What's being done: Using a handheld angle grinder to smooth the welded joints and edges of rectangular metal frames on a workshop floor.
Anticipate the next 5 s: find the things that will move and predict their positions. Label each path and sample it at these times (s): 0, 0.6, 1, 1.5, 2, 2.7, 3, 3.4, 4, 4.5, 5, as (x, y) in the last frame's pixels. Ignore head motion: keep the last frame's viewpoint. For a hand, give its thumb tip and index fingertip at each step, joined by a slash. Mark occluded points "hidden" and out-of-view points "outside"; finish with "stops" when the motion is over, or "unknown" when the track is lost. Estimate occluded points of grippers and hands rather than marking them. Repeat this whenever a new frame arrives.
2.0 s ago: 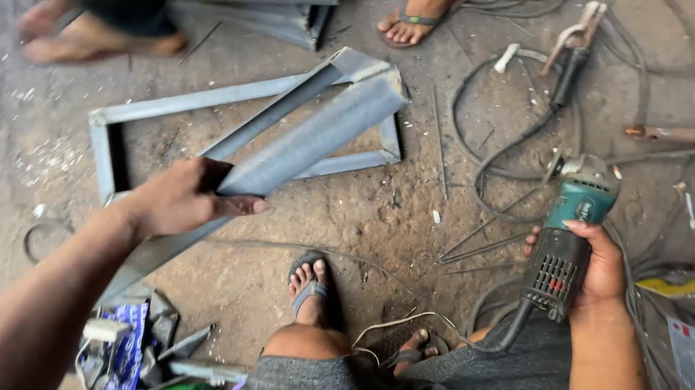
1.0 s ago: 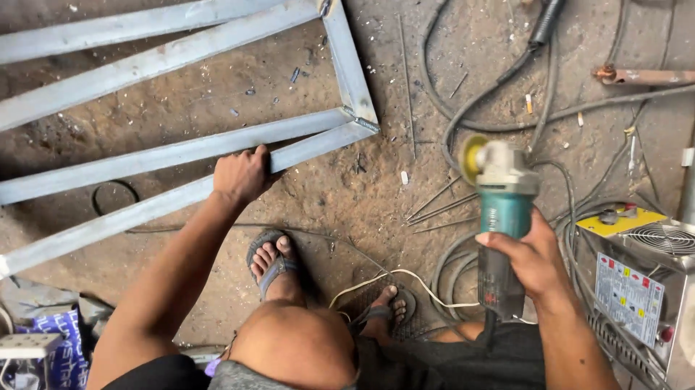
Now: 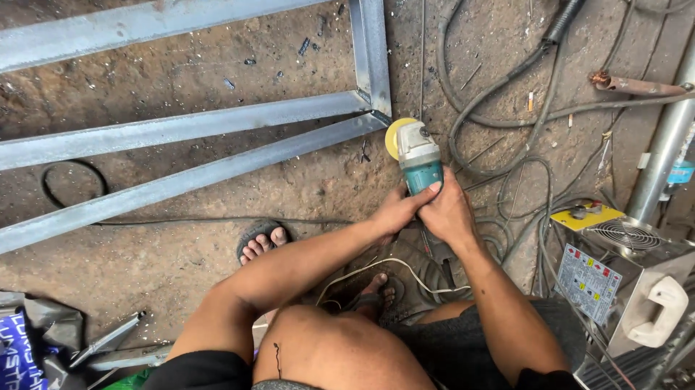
teal angle grinder with yellow disc: (421, 173) (416, 164) (418, 162) (416, 160) (415, 159) (408, 163) stops
left hand: (439, 182)/(427, 189) (435, 177)/(421, 183) (441, 179)/(423, 177) (436, 177)/(422, 173) (438, 175)/(426, 172) (435, 174)/(421, 176) (429, 176)/(417, 179) (440, 177)/(422, 184) (434, 165)/(416, 174) (430, 162)/(411, 177) (428, 167)/(408, 178)
right hand: (422, 193)/(430, 173) (419, 185)/(425, 162) (423, 187)/(429, 162) (424, 187)/(431, 154) (426, 184)/(433, 149) (421, 184)/(428, 150) (421, 187)/(425, 172) (425, 185)/(426, 168) (417, 179)/(419, 169) (416, 176)/(418, 161) (420, 178)/(419, 168)

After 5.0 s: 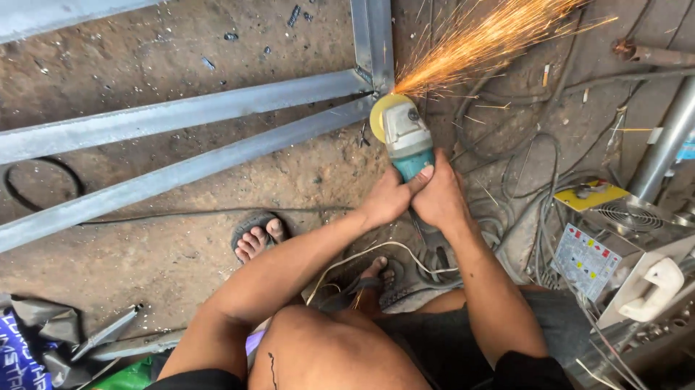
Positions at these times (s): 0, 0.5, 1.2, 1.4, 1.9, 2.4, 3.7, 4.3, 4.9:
teal angle grinder with yellow disc: (410, 158) (409, 147) (413, 150) (408, 145) (415, 154) (415, 150) (424, 143) (426, 158) (421, 163)
left hand: (440, 165)/(413, 172) (434, 158)/(407, 161) (438, 160)/(411, 162) (436, 159)/(409, 161) (440, 168)/(411, 170) (438, 161)/(411, 161) (447, 160)/(431, 150) (453, 169)/(426, 171) (450, 174)/(424, 170)
right hand: (426, 174)/(424, 160) (424, 167)/(420, 149) (427, 167)/(421, 151) (422, 165)/(419, 148) (430, 168)/(422, 152) (427, 166)/(426, 149) (435, 170)/(442, 142) (438, 176)/(440, 156) (426, 178)/(425, 159)

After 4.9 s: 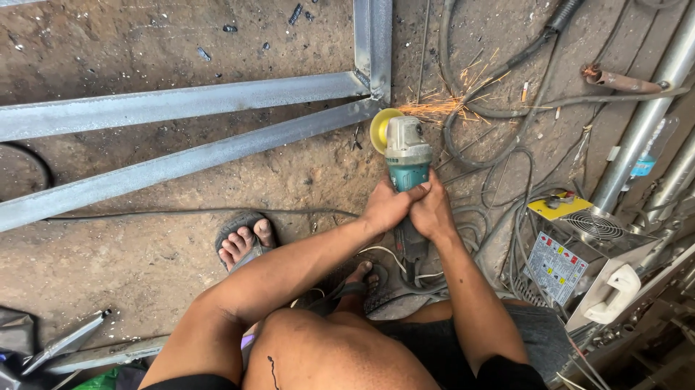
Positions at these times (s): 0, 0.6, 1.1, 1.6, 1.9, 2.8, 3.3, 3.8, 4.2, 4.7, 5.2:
teal angle grinder with yellow disc: (408, 173) (402, 176) (406, 175) (404, 171) (403, 172) (401, 165) (407, 166) (412, 168) (411, 166) (410, 166) (412, 155)
left hand: (438, 184)/(410, 181) (437, 179)/(408, 180) (434, 181)/(406, 180) (436, 180)/(410, 176) (436, 178)/(410, 174) (435, 175)/(408, 173) (437, 175)/(415, 171) (442, 183)/(419, 176) (445, 178)/(418, 174) (443, 176)/(419, 174) (444, 163)/(421, 168)
right hand: (413, 188)/(412, 169) (404, 189)/(403, 172) (415, 185)/(407, 174) (414, 183)/(407, 170) (412, 185)/(406, 171) (415, 177)/(407, 166) (417, 180)/(411, 168) (421, 178)/(416, 167) (420, 179)/(416, 166) (416, 182)/(414, 167) (420, 172)/(418, 155)

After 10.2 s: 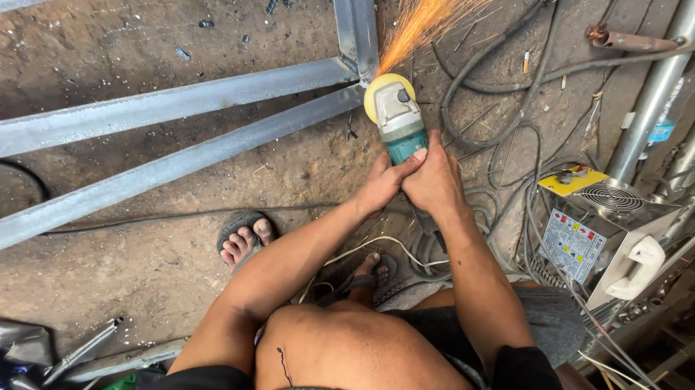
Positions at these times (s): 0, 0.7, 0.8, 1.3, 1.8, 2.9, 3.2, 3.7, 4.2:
left hand: (435, 148)/(426, 150) (443, 150)/(430, 154) (442, 151)/(429, 158) (441, 150)/(415, 149) (439, 150)/(409, 151) (436, 161)/(405, 161) (438, 158)/(409, 155) (438, 157)/(408, 159) (435, 147)/(406, 149)
right hand: (416, 165)/(418, 143) (416, 163)/(420, 145) (417, 165)/(419, 149) (413, 165)/(410, 146) (413, 161)/(407, 141) (412, 168)/(401, 154) (412, 165)/(404, 153) (410, 163)/(405, 151) (402, 165)/(403, 145)

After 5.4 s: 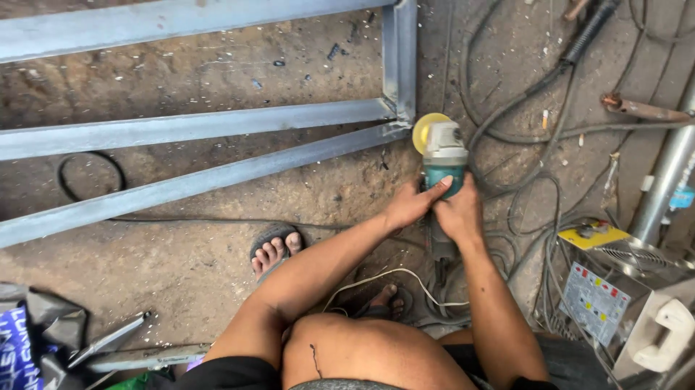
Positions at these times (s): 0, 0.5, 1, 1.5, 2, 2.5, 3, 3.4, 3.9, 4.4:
teal angle grinder with yellow disc: (444, 175) (502, 186) (469, 172) (465, 179) (493, 162) (438, 165) (410, 139) (408, 132) (415, 133) (415, 130)
rectangular welded metal frame: (201, 181) (216, 157) (174, 177) (156, 189) (184, 184) stops
left hand: (453, 179)/(437, 181) (317, 135)/(314, 127) (287, 172)/(286, 166) (271, 217)/(270, 188) (212, 236)/(202, 209) (402, 214)/(378, 209) (438, 137)/(422, 145) (435, 139)/(421, 138) (442, 140)/(426, 141) (445, 135)/(427, 139)
right hand: (439, 193)/(451, 178) (494, 210)/(500, 197) (458, 199)/(461, 178) (435, 197)/(452, 173) (484, 171)/(475, 142) (414, 189)/(433, 163) (409, 166)/(422, 146) (413, 157)/(422, 136) (412, 155)/(427, 133) (417, 150)/(427, 135)

